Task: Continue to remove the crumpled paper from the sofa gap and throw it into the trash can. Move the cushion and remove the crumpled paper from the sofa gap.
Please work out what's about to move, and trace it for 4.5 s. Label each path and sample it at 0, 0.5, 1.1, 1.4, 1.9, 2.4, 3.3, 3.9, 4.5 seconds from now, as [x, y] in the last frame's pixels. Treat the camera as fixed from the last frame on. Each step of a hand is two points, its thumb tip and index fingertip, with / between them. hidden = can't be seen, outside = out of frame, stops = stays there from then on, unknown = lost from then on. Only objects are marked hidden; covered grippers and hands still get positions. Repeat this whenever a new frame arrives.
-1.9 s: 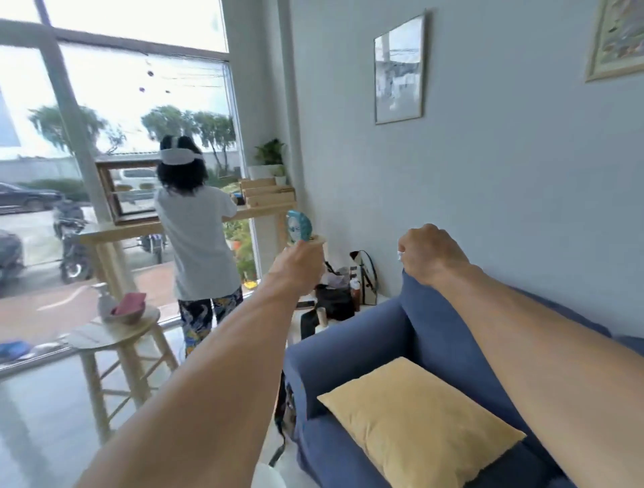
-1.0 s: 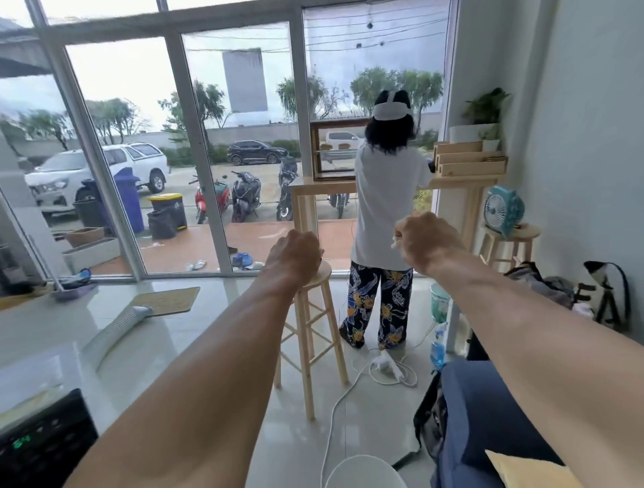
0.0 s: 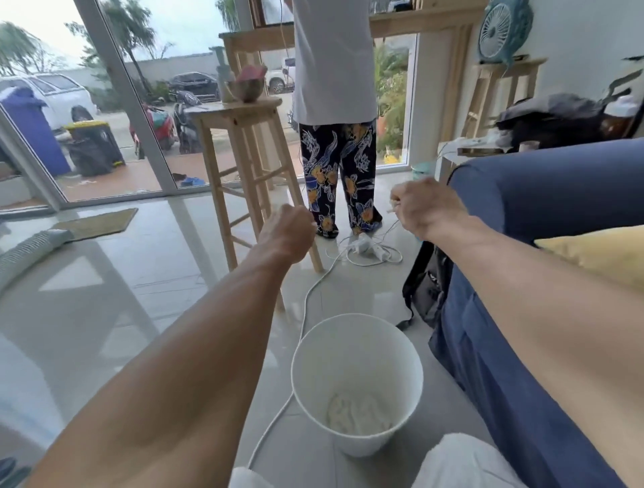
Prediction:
crumpled white paper: [393, 204] [374, 319] hidden hidden hidden hidden hidden hidden hidden
left hand: [300, 222]/[303, 242] [298, 317]/[294, 336] [300, 359]/[299, 373] [324, 362]/[332, 354] [361, 412]/[348, 404] [347, 371]/[333, 358] [319, 278]/[296, 253] [289, 12]/[256, 9] outside
right hand: [411, 200]/[401, 207] [381, 314]/[377, 320] [378, 358]/[367, 340] [385, 364]/[390, 333] [385, 363]/[390, 334] [383, 356]/[390, 333] [362, 267]/[375, 242] outside outside

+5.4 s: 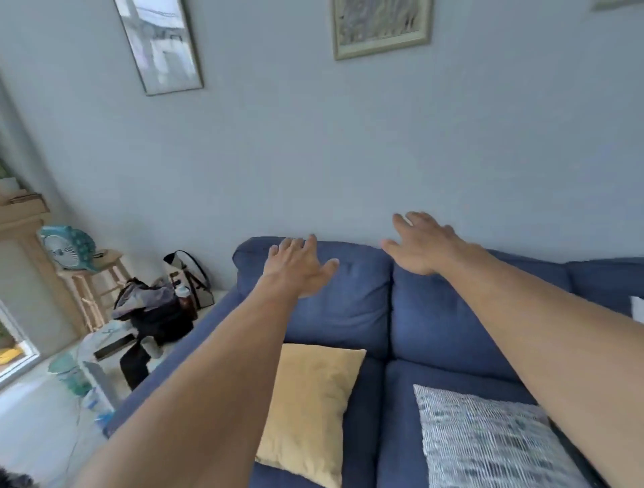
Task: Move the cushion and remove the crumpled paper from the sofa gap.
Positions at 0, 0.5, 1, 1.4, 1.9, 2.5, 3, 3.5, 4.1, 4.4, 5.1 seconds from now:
white cushion: [638, 309] [638, 309] [638, 309] [638, 309] [638, 309] [638, 309] outside outside outside outside outside
left hand: [335, 257]/[310, 234] [625, 263]/[581, 232] outside outside outside outside outside/[642, 352] outside outside outside outside
right hand: [383, 236]/[394, 211] outside outside outside outside outside outside outside outside outside outside

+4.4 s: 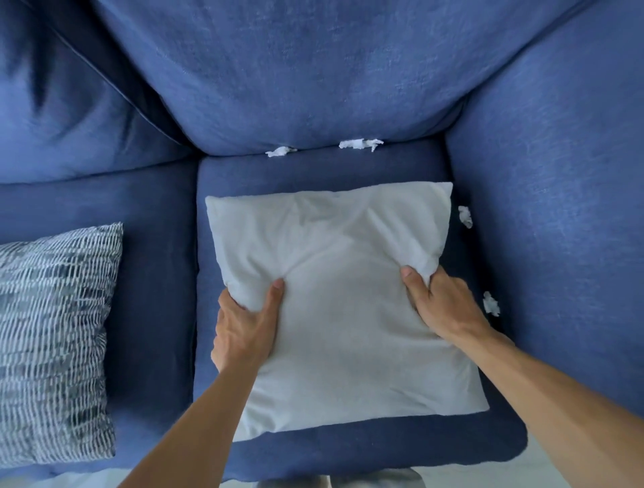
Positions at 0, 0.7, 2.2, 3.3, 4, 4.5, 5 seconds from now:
white cushion: [342, 307] [337, 281] [337, 281] [337, 281] [337, 281] [337, 281] hidden
crumpled white paper: [281, 152] [281, 152] hidden outside hidden hidden hidden
crumpled white paper: [360, 144] [360, 144] [338, 143] outside hidden hidden hidden
left hand: [280, 277]/[235, 288] [287, 169]/[263, 146] [314, 183]/[303, 147] outside unknown
right hand: [405, 265]/[418, 268] [369, 166]/[381, 137] [331, 180]/[336, 146] outside unknown

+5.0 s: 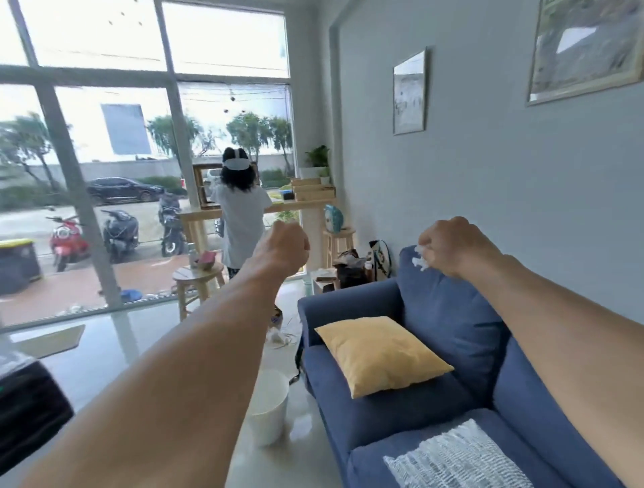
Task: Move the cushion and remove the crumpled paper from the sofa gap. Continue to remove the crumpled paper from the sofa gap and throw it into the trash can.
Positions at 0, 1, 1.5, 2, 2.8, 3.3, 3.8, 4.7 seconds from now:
crumpled white paper: [420, 259] [276, 225] [264, 221] [263, 240] [272, 338] [264, 391] hidden hidden
left hand: [300, 249]/[306, 251] [217, 234]/[220, 233] [215, 231]/[219, 231] [224, 247]/[227, 248] [239, 347]/[242, 347] [232, 388]/[234, 388] [232, 390]/[237, 389] [262, 407]/[256, 409]
right hand: [434, 249]/[437, 259] [280, 222]/[278, 229] [266, 216]/[264, 221] [265, 237]/[264, 240] [274, 334]/[273, 337] [264, 385]/[262, 386] [265, 384]/[269, 376] [270, 389]/[275, 376]

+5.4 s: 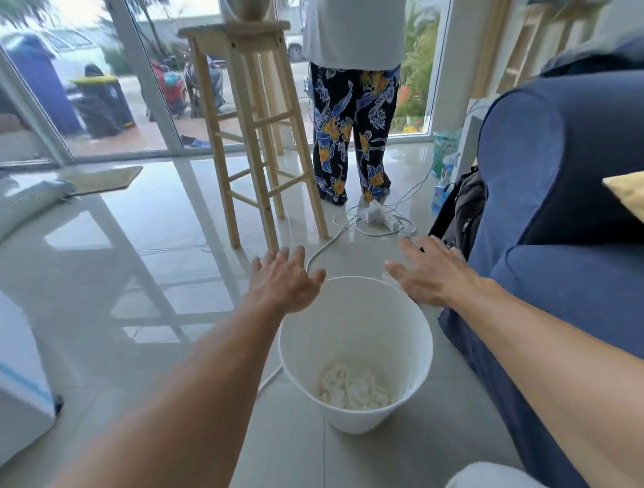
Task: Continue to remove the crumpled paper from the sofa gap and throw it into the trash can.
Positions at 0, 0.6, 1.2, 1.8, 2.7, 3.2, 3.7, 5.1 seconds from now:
left hand: [323, 267]/[299, 242] [291, 130]/[260, 103] unknown
right hand: [387, 261]/[403, 234] [366, 127]/[389, 103] unknown

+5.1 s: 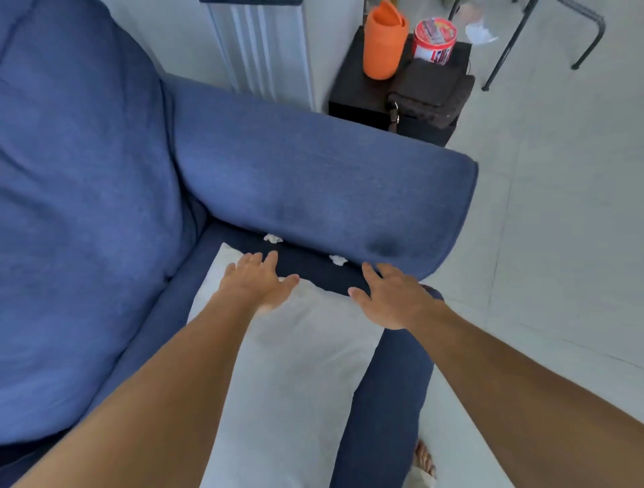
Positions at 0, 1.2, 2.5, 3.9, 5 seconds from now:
crumpled white paper: [273, 238] [282, 247] [285, 249] outside hidden
crumpled white paper: [338, 260] hidden hidden outside hidden
left hand: [295, 270]/[271, 246] [293, 263]/[284, 243] [298, 277]/[286, 252] unknown
right hand: [352, 286]/[367, 258] [313, 288]/[329, 260] [307, 300]/[320, 269] outside unknown

